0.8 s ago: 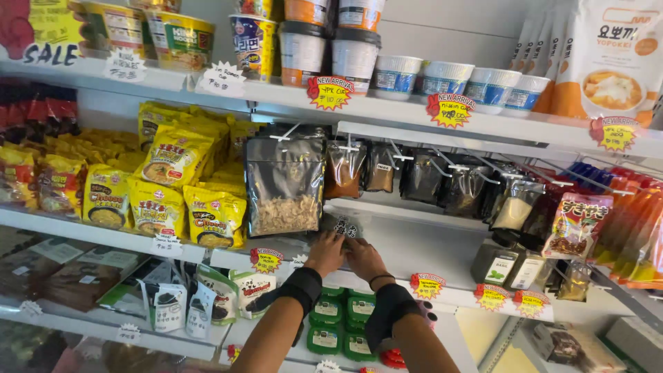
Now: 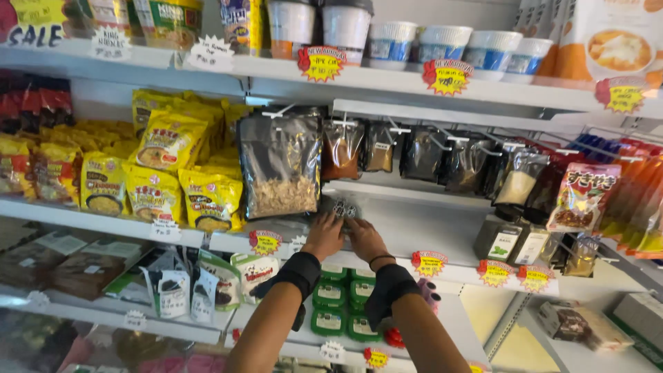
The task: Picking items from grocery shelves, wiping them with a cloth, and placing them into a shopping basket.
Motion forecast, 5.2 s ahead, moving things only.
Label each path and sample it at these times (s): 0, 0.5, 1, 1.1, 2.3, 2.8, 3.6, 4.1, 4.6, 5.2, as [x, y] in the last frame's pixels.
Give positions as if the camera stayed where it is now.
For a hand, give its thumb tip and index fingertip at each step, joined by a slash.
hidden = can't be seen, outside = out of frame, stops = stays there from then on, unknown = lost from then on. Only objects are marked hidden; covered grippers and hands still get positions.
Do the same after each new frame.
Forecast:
dried seaweed packet with white top: hidden hidden outside outside outside outside [376, 338] [355, 306] [361, 320] [333, 297]
grey wiping cloth: hidden hidden outside outside outside outside [366, 357] [380, 352] [398, 290] [394, 323]
left hand: [341, 236]/[341, 217] [357, 346]/[357, 333] outside outside outside outside outside [363, 346]/[353, 321] [362, 331]/[359, 314] [334, 310]/[331, 300]
right hand: [350, 233]/[347, 217] [361, 329]/[359, 316] outside outside outside outside outside/[361, 346] [388, 372]/[391, 347] [408, 290]/[402, 288] [393, 359]/[398, 331]

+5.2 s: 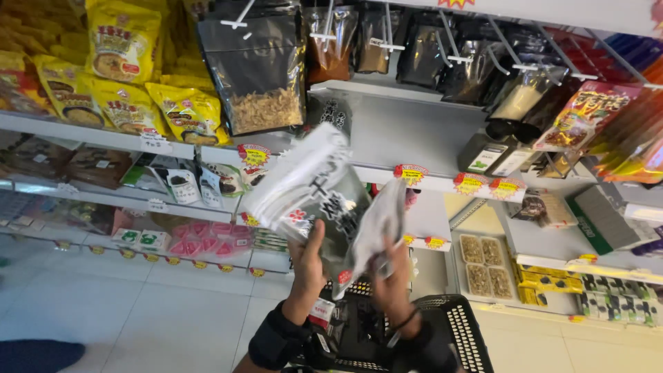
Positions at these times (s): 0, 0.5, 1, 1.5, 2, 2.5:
dried seaweed packet with white top: [316, 205] [369, 209] [373, 264] [350, 260] [319, 250] [343, 264]
grey wiping cloth: [379, 230] [406, 262] [401, 234] [381, 250] [350, 256] [361, 261]
left hand: [315, 223]/[313, 210] [345, 225]/[305, 194] [369, 285]/[366, 231] [333, 271]/[337, 252] [309, 261]/[321, 241] [336, 261]/[331, 227]
right hand: [375, 262]/[382, 238] [394, 243]/[396, 223] [396, 230]/[410, 200] [378, 218]/[383, 192] [358, 259]/[360, 224] [368, 269]/[365, 243]

